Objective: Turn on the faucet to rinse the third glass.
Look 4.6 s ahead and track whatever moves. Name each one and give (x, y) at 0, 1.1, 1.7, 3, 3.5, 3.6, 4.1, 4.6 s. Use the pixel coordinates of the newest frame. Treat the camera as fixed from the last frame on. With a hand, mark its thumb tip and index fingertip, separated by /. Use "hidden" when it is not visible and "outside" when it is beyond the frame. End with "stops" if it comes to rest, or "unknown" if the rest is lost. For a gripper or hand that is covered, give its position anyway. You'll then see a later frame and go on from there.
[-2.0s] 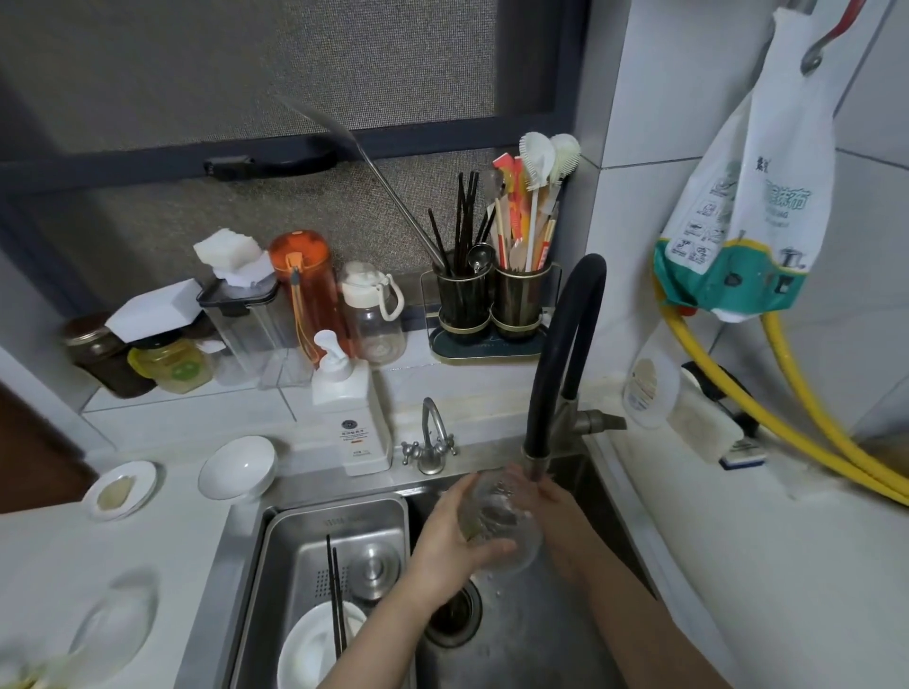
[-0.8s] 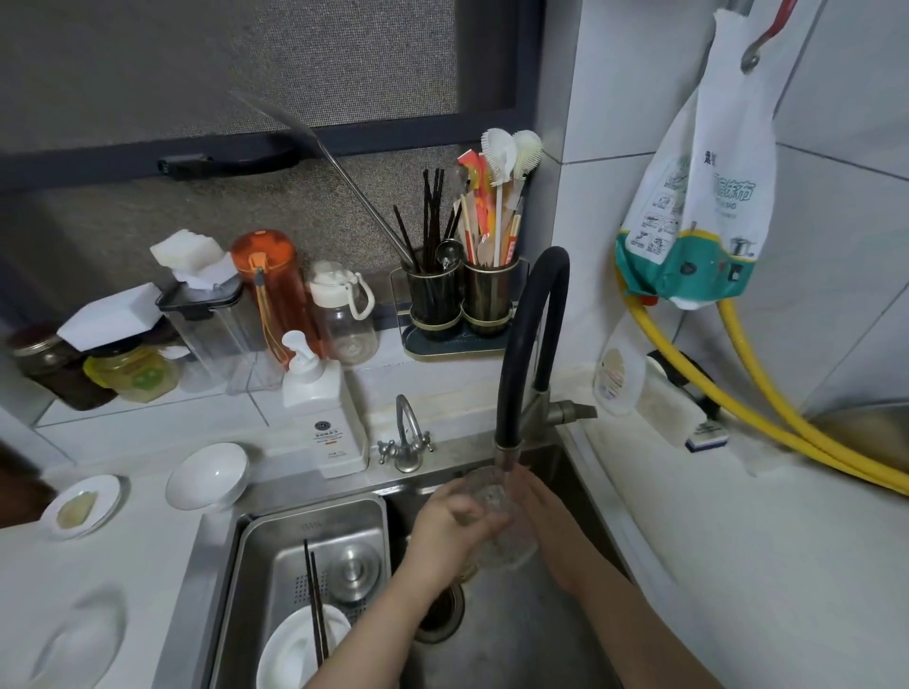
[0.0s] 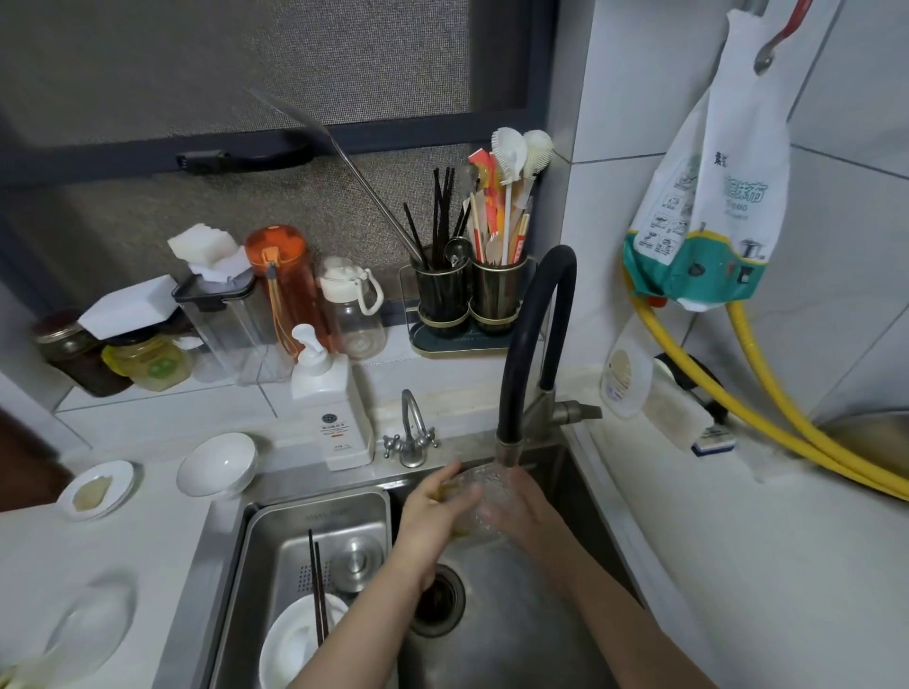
clear glass mug with yellow handle: (486, 504) (498, 516) (488, 519) (508, 515) (498, 514) (498, 515) (499, 519) (512, 501)
left hand: (482, 487)/(464, 459) (530, 531)/(490, 454) (489, 478)/(471, 476) (536, 554)/(508, 477) (508, 537)/(478, 458) (508, 537)/(479, 459) (521, 554)/(484, 473) (541, 528)/(494, 454)
right hand: (483, 501)/(499, 461) (508, 482)/(493, 500) (499, 475)/(487, 480) (518, 471)/(507, 465) (519, 482)/(498, 463) (517, 477)/(498, 469) (519, 496)/(499, 478) (577, 418)/(583, 405)

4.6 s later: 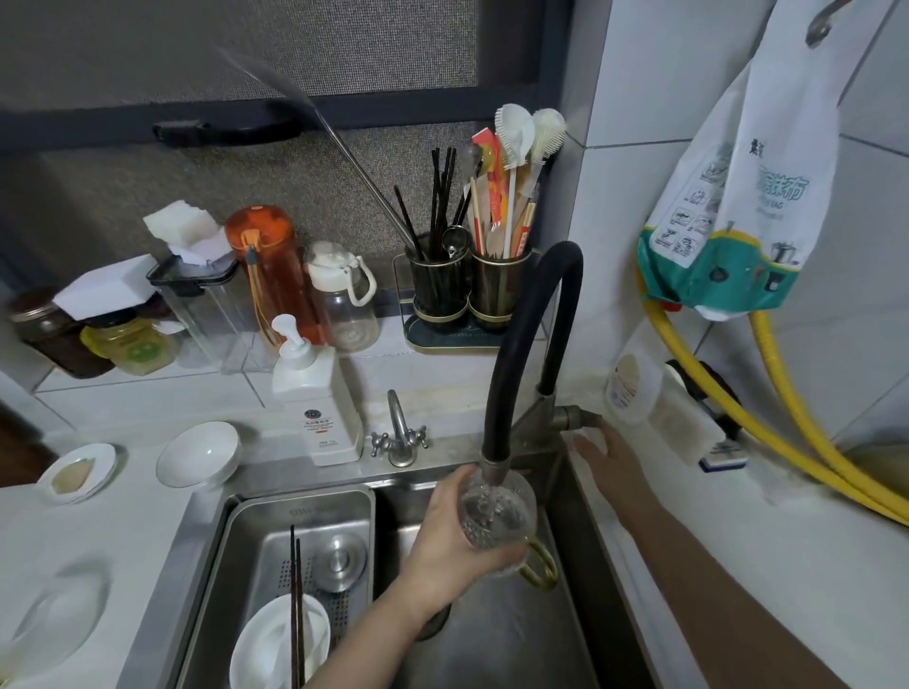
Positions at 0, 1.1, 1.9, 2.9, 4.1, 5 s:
clear glass mug with yellow handle: (497, 520) (481, 538) (463, 583) (450, 594) (509, 640) outside
left hand: (527, 553)/(482, 466) (517, 576)/(472, 483) (478, 566)/(447, 502) (461, 654)/(463, 505) outside/(500, 513) outside/(317, 654)
right hand: (577, 429)/(584, 414) (518, 541)/(500, 506) (462, 590)/(501, 529) (468, 556)/(461, 529) (512, 609)/(487, 563) outside/(395, 632)

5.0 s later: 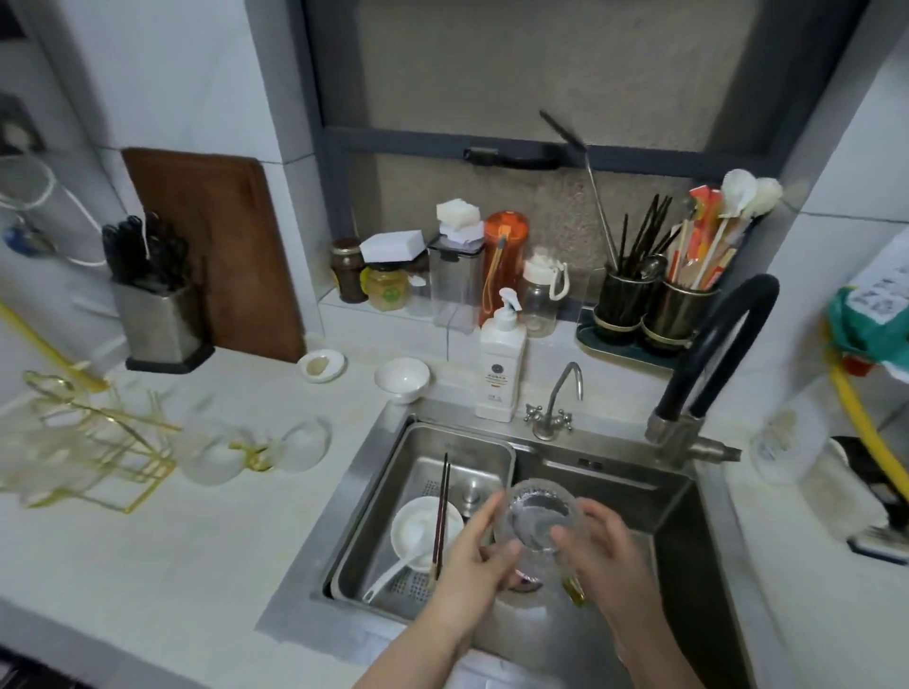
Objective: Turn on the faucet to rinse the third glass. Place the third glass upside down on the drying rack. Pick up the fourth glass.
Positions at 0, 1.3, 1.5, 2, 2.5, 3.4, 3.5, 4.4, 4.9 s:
clear glass mug with yellow handle: (538, 537) outside outside (17, 467) (27, 463) (44, 452) (44, 452) (44, 452) hidden
clear glass mug with yellow handle: (300, 446) (300, 446) (300, 446) (300, 446) (300, 446) (302, 442) (303, 446) (309, 475) (400, 529)
left hand: (519, 552)/(509, 496) (8, 487)/(7, 446) outside (34, 470)/(48, 444) (43, 463)/(61, 439) (199, 444)/(193, 403) (214, 441)/(208, 400) (261, 491)/(287, 420) (341, 559)/(385, 474)
right hand: (552, 526)/(568, 500) (51, 463)/(76, 450) (37, 469)/(70, 455) (68, 475)/(98, 468) (81, 480)/(94, 474) (241, 457)/(243, 462) (246, 453)/(251, 459) (282, 506)/(273, 506) (375, 573)/(398, 544)

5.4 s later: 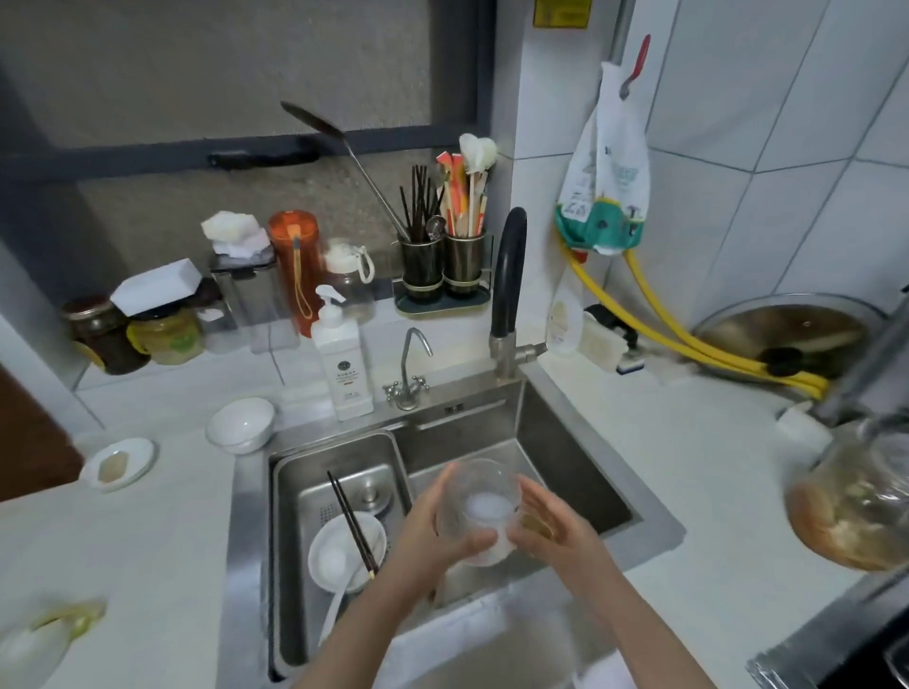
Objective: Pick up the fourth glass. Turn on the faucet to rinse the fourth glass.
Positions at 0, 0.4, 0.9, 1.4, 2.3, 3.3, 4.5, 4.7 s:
clear glass mug with yellow handle: (481, 511) (491, 493) (482, 483) (493, 477) (497, 412) (497, 394) (493, 397) (489, 402)
left hand: (499, 539)/(476, 470) (490, 463)/(472, 467) (471, 421)/(467, 460) (486, 419)/(480, 459) (530, 408)/(482, 379) (532, 382)/(480, 361) (524, 395)/(486, 364) (519, 396)/(481, 368)
right hand: (507, 534)/(509, 483) (504, 473)/(508, 459) (491, 442)/(501, 454) (500, 431)/(512, 449) (524, 390)/(518, 383) (551, 345)/(539, 346) (530, 362)/(524, 351) (514, 388)/(504, 371)

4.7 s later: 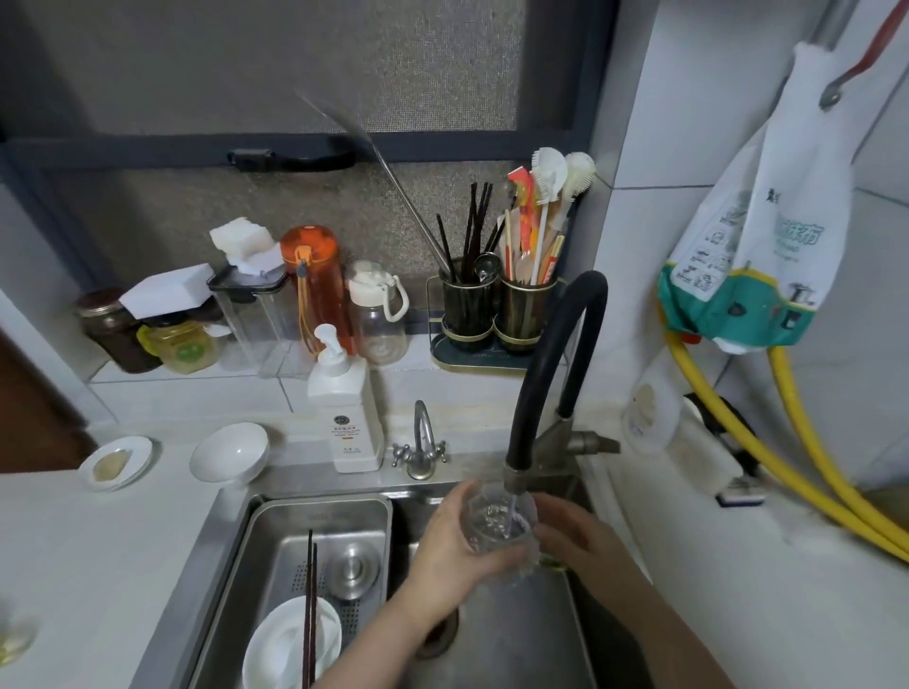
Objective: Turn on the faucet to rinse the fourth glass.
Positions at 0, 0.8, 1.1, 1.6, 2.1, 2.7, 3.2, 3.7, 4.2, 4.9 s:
clear glass mug with yellow handle: (500, 528) (503, 533) (491, 531) (507, 544) (486, 545) (497, 547) (499, 556) (502, 553) (501, 546) (503, 545)
left hand: (533, 559)/(493, 489) (525, 552)/(502, 474) (497, 549)/(477, 494) (513, 551)/(496, 488) (494, 544)/(479, 498) (494, 575)/(482, 501) (495, 515)/(495, 533) (500, 526)/(483, 492) (488, 494)/(491, 509) (484, 489)/(485, 496)
right hand: (533, 531)/(526, 501) (503, 552)/(516, 490) (485, 546)/(506, 494) (527, 536)/(526, 510) (494, 549)/(489, 516) (494, 561)/(497, 506) (507, 517)/(506, 495) (512, 505)/(502, 497) (491, 529)/(498, 498) (496, 518)/(506, 491)

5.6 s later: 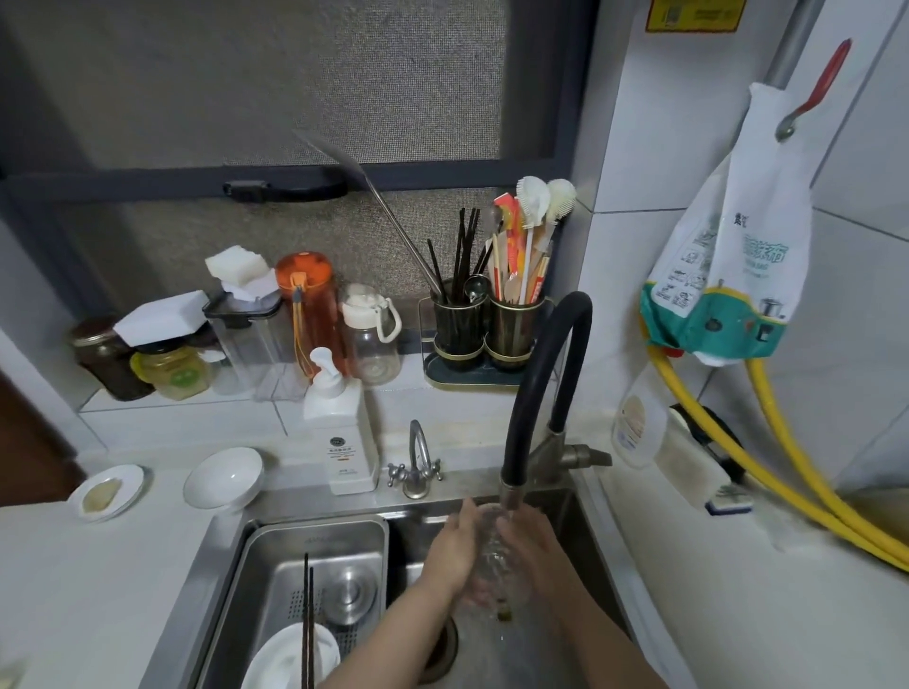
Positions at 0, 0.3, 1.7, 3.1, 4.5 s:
clear glass mug with yellow handle: (496, 558) (516, 556) (483, 551) (514, 556) (526, 551)
left hand: (473, 488)/(482, 513) (510, 527)/(503, 498) (502, 543)/(472, 509) (517, 510)/(518, 526) (561, 540)/(532, 533)
right hand: (493, 517)/(489, 510) (527, 510)/(499, 532) (485, 574)/(491, 513) (513, 541)/(517, 512) (551, 512)/(539, 504)

